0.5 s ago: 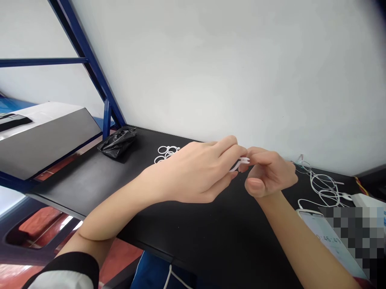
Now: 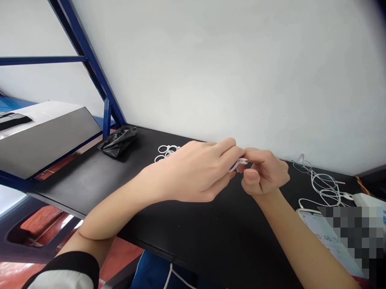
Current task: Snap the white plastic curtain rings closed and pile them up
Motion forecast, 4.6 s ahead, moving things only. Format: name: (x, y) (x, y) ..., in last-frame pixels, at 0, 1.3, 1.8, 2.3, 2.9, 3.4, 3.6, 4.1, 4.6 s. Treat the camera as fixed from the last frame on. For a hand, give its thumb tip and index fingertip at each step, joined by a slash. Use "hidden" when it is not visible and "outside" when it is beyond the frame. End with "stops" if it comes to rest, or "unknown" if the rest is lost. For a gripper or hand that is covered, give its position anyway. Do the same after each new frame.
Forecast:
white plastic curtain ring: (236, 164) (239, 162) (233, 152) (231, 153) (232, 154) (229, 152) (230, 153) (233, 154) (233, 153)
left hand: (229, 173)/(230, 168) (249, 183)/(235, 157) (238, 168)/(234, 142) (238, 169)/(231, 143) (238, 170)/(233, 143) (237, 168)/(230, 141) (240, 170)/(231, 142) (246, 172)/(233, 144) (248, 173)/(233, 143)
right hand: (243, 169)/(239, 166) (275, 171)/(255, 181) (251, 138)/(246, 168) (250, 167)/(257, 162) (252, 167)/(260, 168) (255, 164)/(257, 161) (260, 163)/(259, 161) (262, 165)/(265, 162) (265, 163)/(267, 165)

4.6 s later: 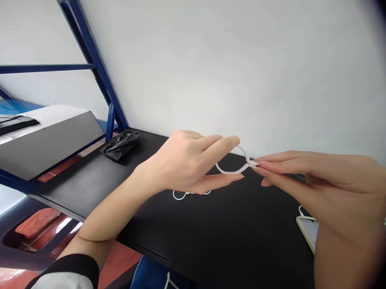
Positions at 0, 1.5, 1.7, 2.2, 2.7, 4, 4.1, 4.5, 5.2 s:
white plastic curtain ring: (232, 160) (227, 151) (227, 157) (193, 158) (190, 157) hidden hidden hidden hidden
pile of white curtain rings: (188, 193) (188, 193) (188, 193) (188, 193) (188, 193) (215, 191) (218, 194) stops
left hand: (245, 179)/(231, 150) (235, 156)/(210, 162) (233, 163)/(207, 166) (195, 151)/(185, 158) (184, 167)/(175, 169) (216, 187)/(213, 166) (216, 184)/(213, 165) (195, 154)/(195, 152) (201, 177)/(198, 172)
right hand: (262, 170)/(263, 172) (253, 172)/(249, 173) (249, 168)/(247, 174) (234, 165)/(233, 171) (227, 167)/(224, 170) (211, 191)/(213, 172) (214, 190)/(217, 173) (178, 233)/(175, 206) (210, 192)/(208, 191)

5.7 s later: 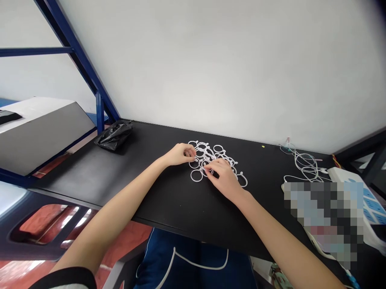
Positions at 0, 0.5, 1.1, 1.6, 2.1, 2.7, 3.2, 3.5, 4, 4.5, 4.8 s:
bunch of white curtain rings: hidden (196, 173) (189, 166) (189, 153) (189, 154) (191, 154) (193, 155) (193, 155) (196, 157) (201, 164) (202, 168)
left hand: (196, 160)/(195, 157) (198, 174)/(195, 170) (194, 166)/(192, 165) (194, 155)/(191, 152) (195, 152)/(194, 153) (192, 151)/(198, 153) (197, 152)/(200, 148) (198, 153)/(199, 152) (202, 154)/(203, 149) (204, 158)/(207, 156) (207, 167)/(212, 164)
right hand: (208, 169)/(204, 171) (209, 176)/(209, 179) (209, 169)/(208, 174) (206, 170)/(204, 173) (205, 175)/(205, 177) (207, 168)/(209, 174) (213, 163)/(212, 165) (212, 165)/(209, 169) (209, 167)/(205, 167) (208, 170)/(203, 173) (205, 172)/(202, 176)

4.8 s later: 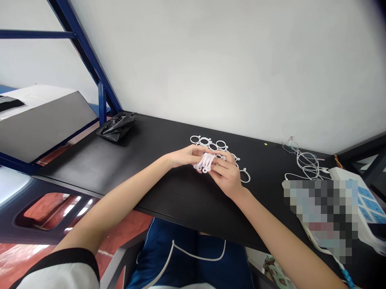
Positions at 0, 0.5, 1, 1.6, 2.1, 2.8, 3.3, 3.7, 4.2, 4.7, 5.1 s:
left hand: (210, 161)/(216, 158) (211, 158)/(215, 155) (210, 161)/(219, 154) (213, 157)/(211, 158) (215, 152)/(218, 152) (219, 159)/(223, 163) (217, 162)/(221, 166) (209, 162)/(216, 156) (209, 165)/(212, 165) (205, 161)/(214, 160) (209, 164)/(209, 166)
right hand: (208, 166)/(205, 169) (205, 171)/(206, 165) (218, 158)/(213, 167) (220, 155)/(216, 161) (203, 171)/(214, 150) (199, 174)/(205, 164) (202, 170)/(208, 162) (202, 170)/(203, 166) (209, 159)/(200, 172) (206, 167)/(202, 172) (207, 164)/(201, 175)

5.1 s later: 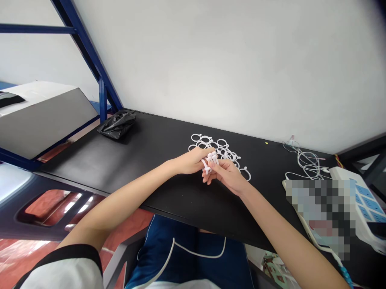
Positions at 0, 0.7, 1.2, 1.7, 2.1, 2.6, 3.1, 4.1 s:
bunch of white curtain rings: (210, 161) (210, 161) (207, 163) (206, 147) (172, 137) (169, 142) (165, 145) (165, 145)
left hand: (210, 162)/(210, 164) (206, 162)/(210, 167) (211, 165)/(205, 171) (195, 152)/(195, 158) (172, 136)/(169, 133) (167, 144)/(168, 143) (158, 144)/(164, 139) (204, 148)/(198, 151)
right hand: (208, 162)/(203, 173) (207, 162)/(202, 171) (204, 170)/(197, 174) (217, 157)/(210, 154) (225, 150)/(222, 151) (223, 151)/(221, 151) (224, 152)/(222, 151) (234, 148)/(233, 148)

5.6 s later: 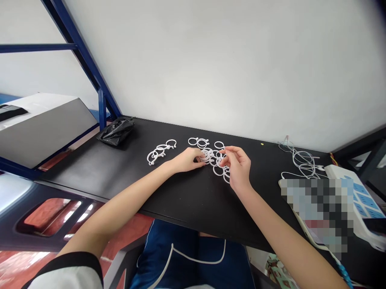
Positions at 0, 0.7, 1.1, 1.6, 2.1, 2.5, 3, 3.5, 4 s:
bunch of white curtain rings: (206, 156) (195, 148) (198, 146) (199, 142) (205, 149) (206, 149) (207, 162) (207, 165) (205, 169)
white plastic curtain ring: hidden (197, 170) (196, 173) (209, 157) (209, 153) (210, 152) hidden hidden hidden
left hand: (207, 164)/(203, 164) (198, 148)/(195, 153) (199, 148)/(198, 151) (205, 148)/(207, 148) (212, 157)/(212, 158) (211, 156)/(212, 160) (216, 172)/(218, 176) (215, 176)/(218, 180) (213, 182)/(214, 188)
right hand: (226, 150)/(226, 150) (204, 165)/(201, 161) (196, 180)/(196, 176) (211, 156)/(211, 159) (209, 157)/(208, 160) (210, 157)/(216, 152) (210, 157)/(201, 156) (209, 157)/(198, 156) (203, 162)/(195, 157)

